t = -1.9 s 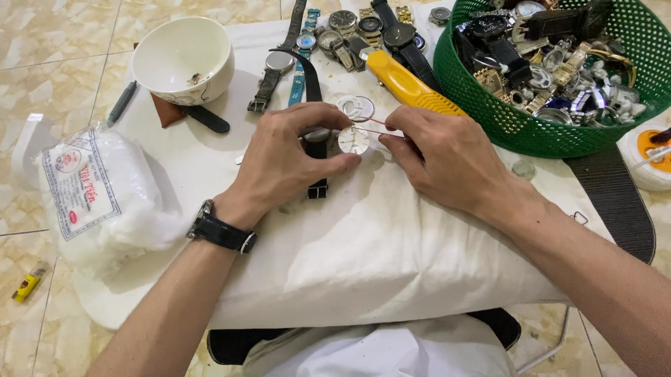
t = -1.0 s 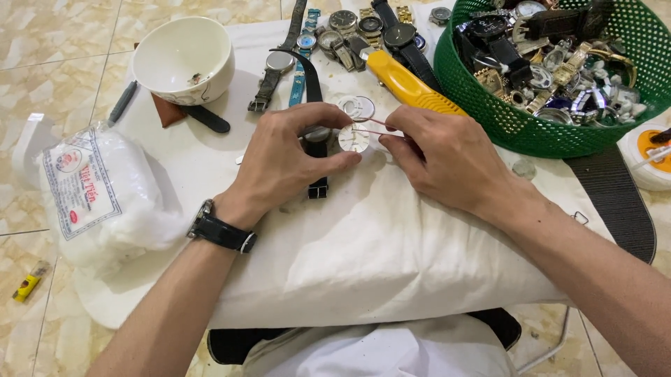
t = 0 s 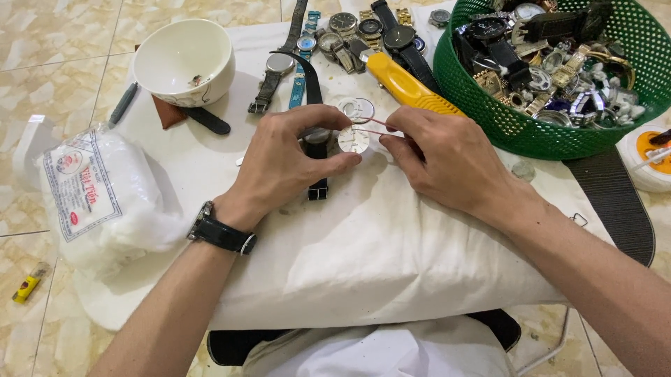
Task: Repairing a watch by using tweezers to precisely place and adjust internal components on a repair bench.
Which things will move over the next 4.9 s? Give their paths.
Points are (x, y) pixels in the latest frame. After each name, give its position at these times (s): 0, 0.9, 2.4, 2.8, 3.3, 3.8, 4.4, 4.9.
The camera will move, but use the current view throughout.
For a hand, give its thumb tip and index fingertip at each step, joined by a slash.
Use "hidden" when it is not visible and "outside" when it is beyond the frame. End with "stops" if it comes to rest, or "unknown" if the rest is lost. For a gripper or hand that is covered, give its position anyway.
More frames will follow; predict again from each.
red curved tweezers: (377, 127) (378, 127) (407, 148) (395, 131) (377, 107) stops
silver metal tweezers: hidden hidden (298, 133) (306, 129) (395, 68) (376, 126) (385, 144) (382, 129)
white watch dial with movement: (353, 139) (354, 138) (333, 117) (322, 108) (327, 112) (338, 127) (340, 135) (335, 134)
left hand: (359, 157)/(348, 130) (360, 156)/(349, 130) (344, 134)/(325, 104) (329, 120)/(311, 98) (336, 130)/(316, 99) (343, 141)/(331, 115) (345, 148)/(337, 122) (343, 147)/(328, 120)
right hand: (382, 140)/(391, 135) (384, 140)/(392, 134) (386, 150)/(400, 135) (331, 133)/(326, 117) (430, 21)/(432, 34) (368, 124)/(352, 109) (377, 156)/(379, 147) (385, 131)/(388, 125)

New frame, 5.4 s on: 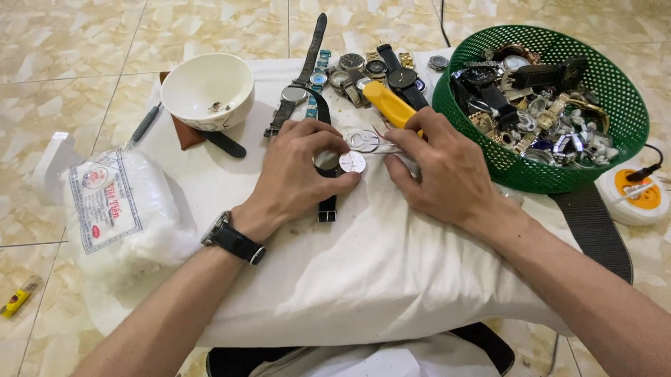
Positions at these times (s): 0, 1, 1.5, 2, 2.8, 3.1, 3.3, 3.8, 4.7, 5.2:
silver metal tweezers: (384, 152) (382, 166) (376, 174) stops
right hand: (390, 156)/(390, 140) (391, 169)/(386, 163) (392, 172)/(388, 174) (392, 176)/(387, 176) (390, 177)/(383, 173) stops

